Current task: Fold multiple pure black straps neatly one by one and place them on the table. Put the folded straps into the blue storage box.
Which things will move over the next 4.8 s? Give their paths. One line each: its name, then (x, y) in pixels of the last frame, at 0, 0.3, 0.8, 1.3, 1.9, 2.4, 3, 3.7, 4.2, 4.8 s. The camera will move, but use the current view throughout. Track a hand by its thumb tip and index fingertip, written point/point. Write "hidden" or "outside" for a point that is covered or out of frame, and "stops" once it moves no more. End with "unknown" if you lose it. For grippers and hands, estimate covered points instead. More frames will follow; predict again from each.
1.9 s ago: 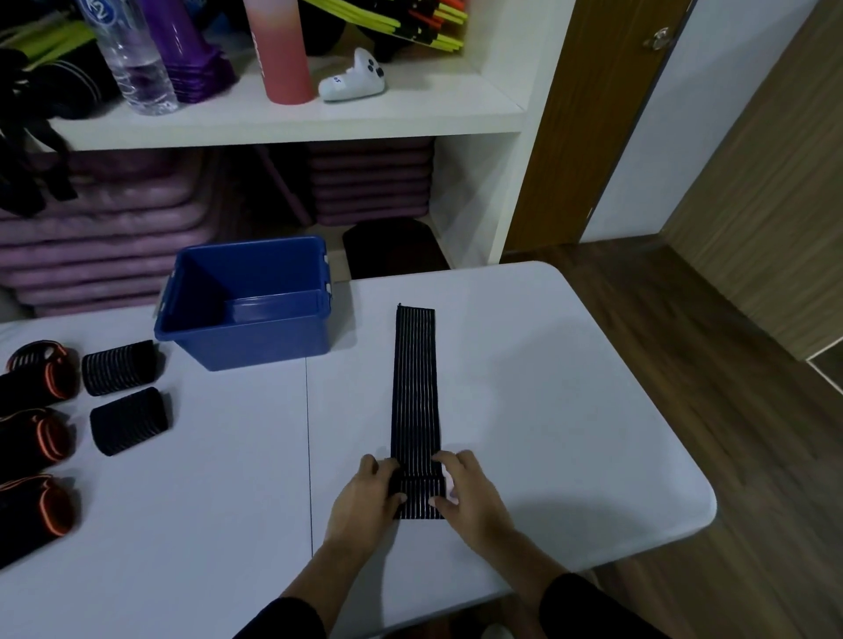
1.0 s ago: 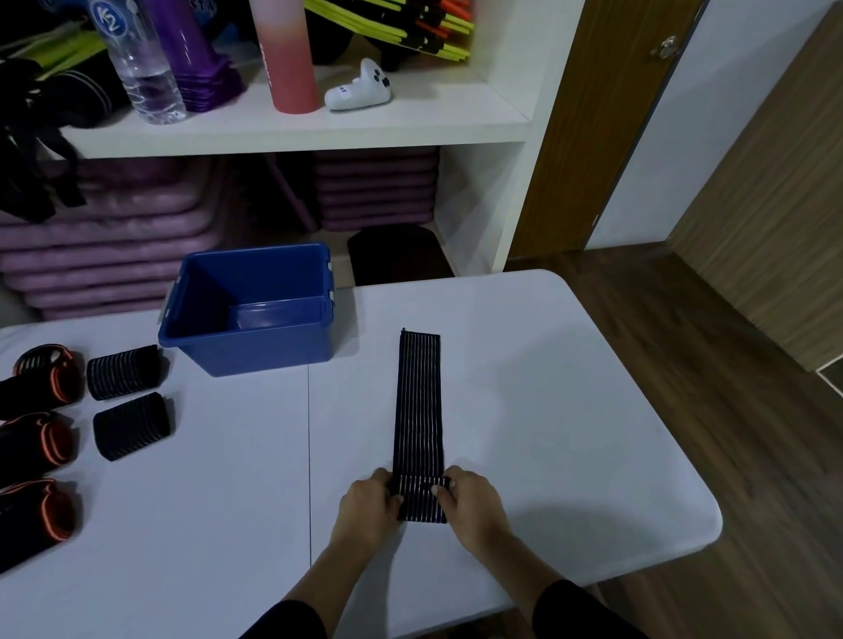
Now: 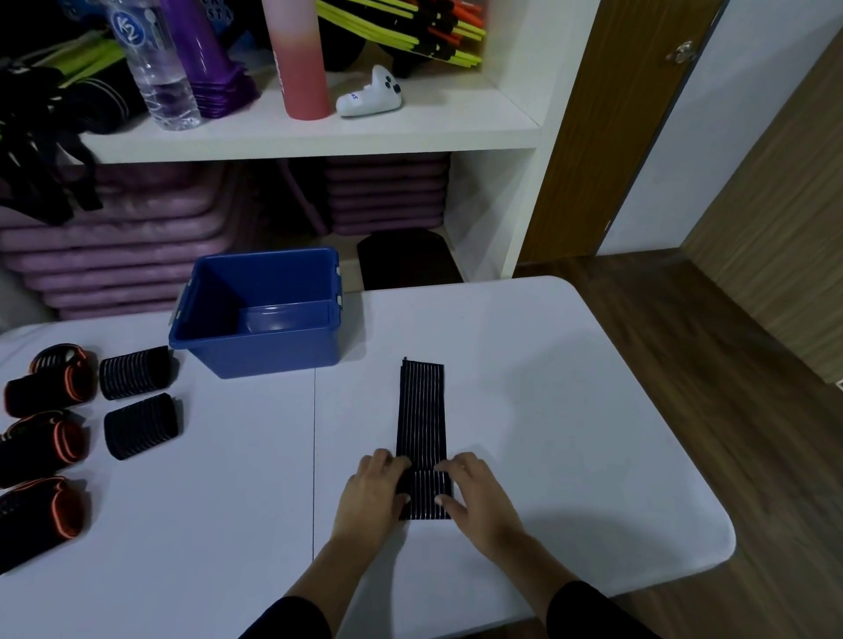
black strap with thin white stripes: (423, 448) (422, 445) (425, 440) (426, 439) (428, 455) (428, 470) (417, 436) (277, 284) (241, 320) (238, 364)
left hand: (403, 496)/(406, 464) (403, 510)/(413, 473) (407, 476)/(405, 430) (419, 467)/(414, 464) (413, 461)/(403, 427) (416, 485)/(416, 441) (404, 427)/(398, 416) (193, 309)/(184, 289) (190, 309)/(183, 278) (192, 331)/(183, 301)
right hand: (436, 496)/(436, 463) (440, 510)/(433, 469) (447, 471)/(444, 436) (440, 460)/(440, 458) (425, 472)/(438, 415) (427, 492)/(432, 452) (417, 432)/(424, 415) (288, 279)/(291, 277) (251, 314)/(262, 305) (246, 371)/(261, 354)

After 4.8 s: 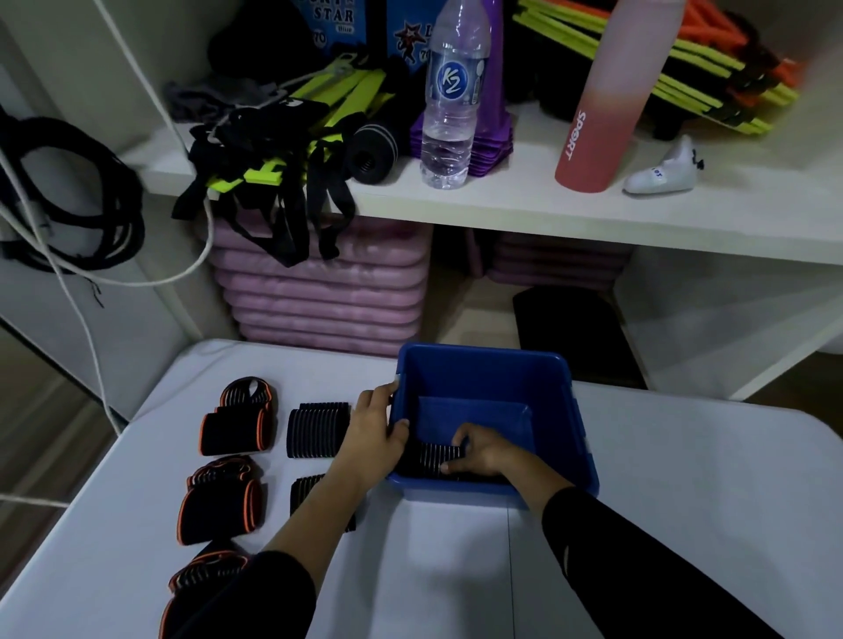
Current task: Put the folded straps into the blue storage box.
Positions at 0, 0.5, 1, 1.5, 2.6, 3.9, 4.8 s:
black strap with thin white stripes: (311, 498) (311, 498) (321, 503) (321, 506) (457, 421) (438, 425) (438, 425)
black strap with thin white stripes: (317, 430) (317, 430) (317, 430) (317, 430) (317, 430) (320, 426) (333, 377)
left hand: (403, 419)/(397, 377) (358, 427)/(358, 405) (304, 511)/(297, 470) (300, 523)/(299, 480) (406, 436)/(401, 392) (294, 440)/(296, 406) (315, 399)/(297, 357)
right hand: (439, 469)/(453, 447) (435, 423)/(436, 409) (328, 505)/(348, 477) (320, 506)/(343, 483) (465, 419)/(481, 398) (323, 435)/(344, 394) (336, 369)/(346, 343)

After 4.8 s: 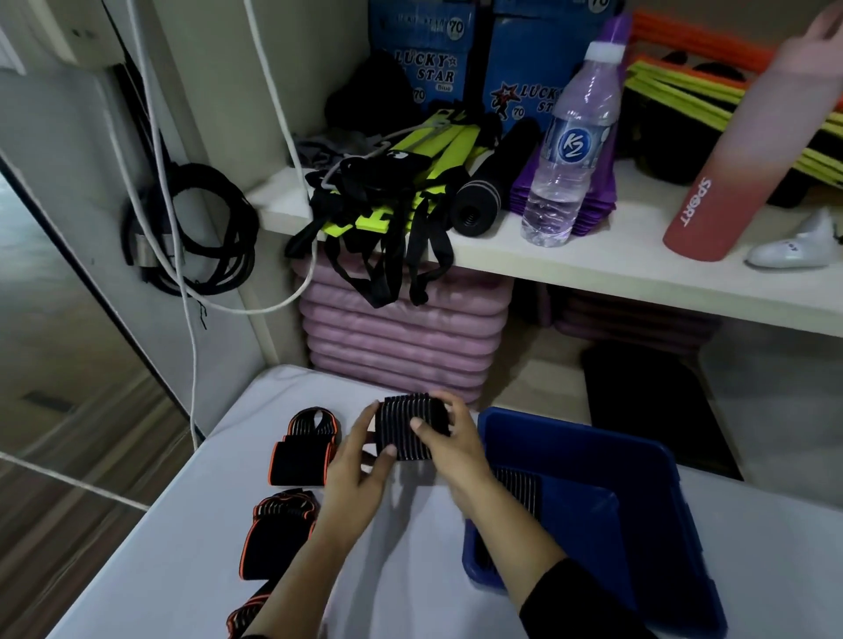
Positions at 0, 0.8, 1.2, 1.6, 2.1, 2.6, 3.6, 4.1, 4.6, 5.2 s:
black strap with thin white stripes: (410, 427) (514, 508) stops
black wrap with orange trim: (250, 613) (250, 613) (250, 613) (250, 613) (250, 613) outside (598, 503) (574, 500) (574, 508) (578, 559)
left hand: (390, 448)/(377, 402) (491, 498)/(483, 451) (485, 503)/(479, 453) (400, 574)/(418, 549) outside/(210, 619) outside (494, 493)/(485, 444) stops
right hand: (414, 419)/(426, 393) (519, 496)/(535, 484) (520, 502)/(533, 477) (508, 565)/(504, 557) outside/(306, 604) outside/(263, 635) (606, 516)/(618, 481) (587, 514)/(595, 483) (586, 539)/(586, 498) (587, 595)/(576, 543)

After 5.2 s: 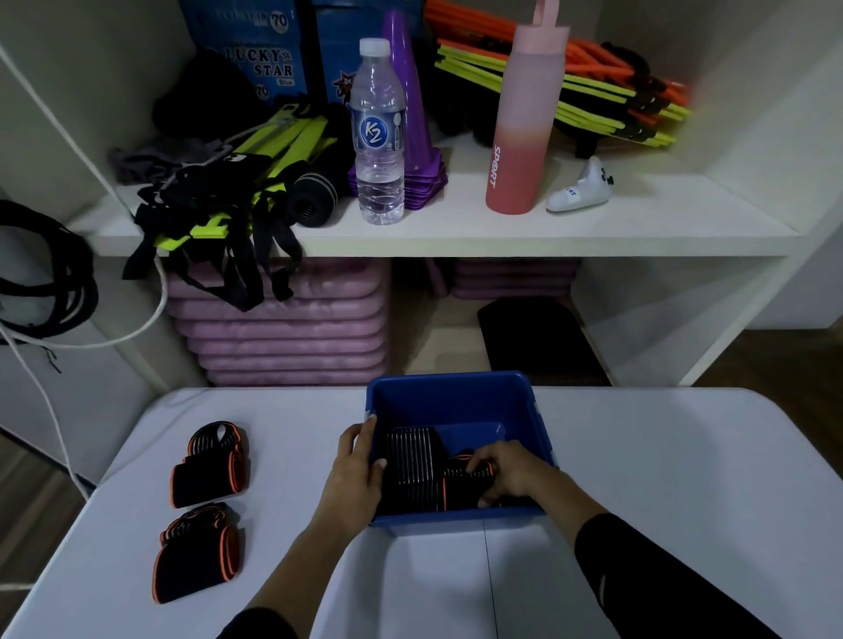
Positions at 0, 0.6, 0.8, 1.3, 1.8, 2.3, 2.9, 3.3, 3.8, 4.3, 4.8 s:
black wrap with orange trim: (196, 555) (196, 555) (196, 555) (194, 553) (227, 527) (430, 421) (466, 435) (458, 442) (451, 445) stops
left hand: (381, 453)/(372, 406) (324, 462)/(331, 433) (218, 509)/(235, 487) (161, 576)/(170, 534) (185, 534)/(192, 508) (339, 466)/(342, 429) (374, 449)/(372, 410) (375, 448)/(373, 408) (307, 451)/(320, 435) (177, 488)/(171, 460) (183, 491)/(185, 454)
right hand: (477, 510)/(467, 472) (429, 420)/(425, 410) (307, 477)/(297, 471) (176, 583)/(199, 509) (220, 552)/(218, 503) (429, 440)/(433, 398) (473, 447)/(465, 417) (464, 448)/(458, 417) (411, 387)/(410, 372) (208, 488)/(228, 439) (199, 490)/(204, 448)

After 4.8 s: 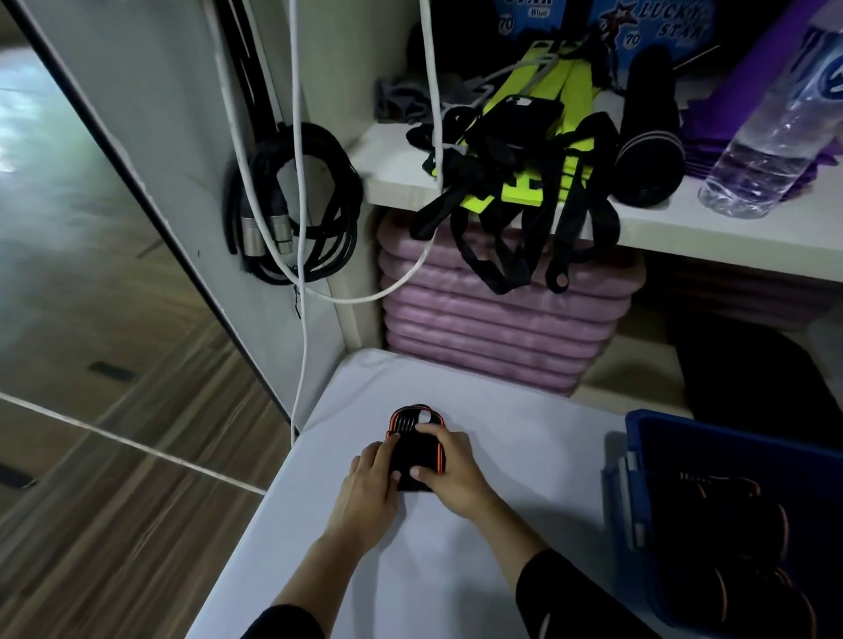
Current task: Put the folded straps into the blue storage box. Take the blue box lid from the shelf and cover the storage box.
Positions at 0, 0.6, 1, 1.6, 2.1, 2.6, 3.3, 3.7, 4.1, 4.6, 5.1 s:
black wrap with orange trim: (416, 451) (509, 444) (786, 478) (783, 560) (776, 559) (784, 561) outside stops
left hand: (393, 471)/(395, 430) (469, 470)/(455, 417) (651, 498)/(645, 446) (680, 521)/(662, 463) (674, 521)/(658, 461) (676, 521)/(660, 462) outside unknown
right hand: (408, 475)/(412, 429) (506, 456)/(511, 410) (789, 483)/(813, 430) (795, 562)/(784, 496) (787, 563)/(778, 487) (776, 560)/(774, 493) outside unknown

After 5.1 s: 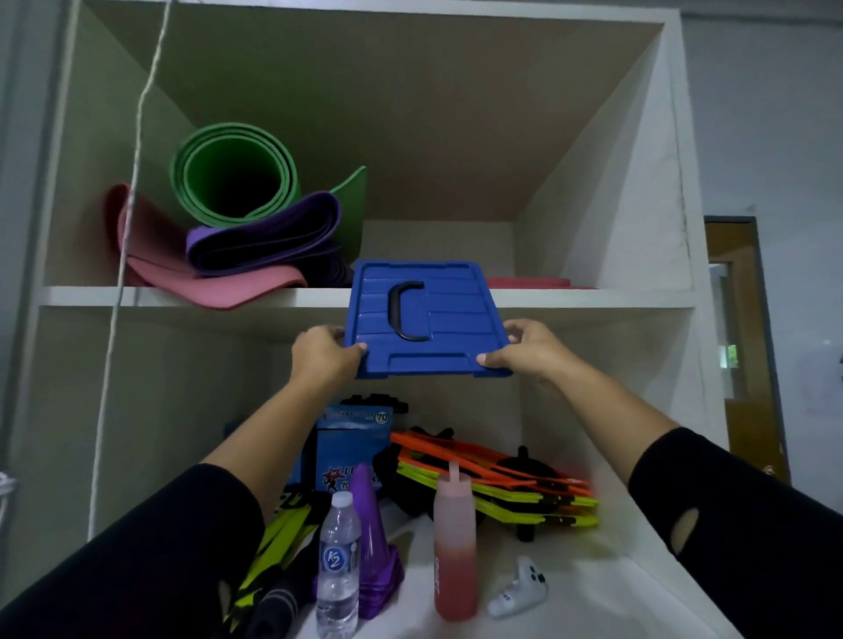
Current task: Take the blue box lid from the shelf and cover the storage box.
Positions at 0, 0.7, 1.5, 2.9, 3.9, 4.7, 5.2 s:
blue box lid with black handle: (424, 319) outside outside outside outside stops
left hand: (365, 338)/(346, 330) outside outside outside outside outside outside
right hand: (476, 357)/(498, 329) outside outside outside outside outside outside

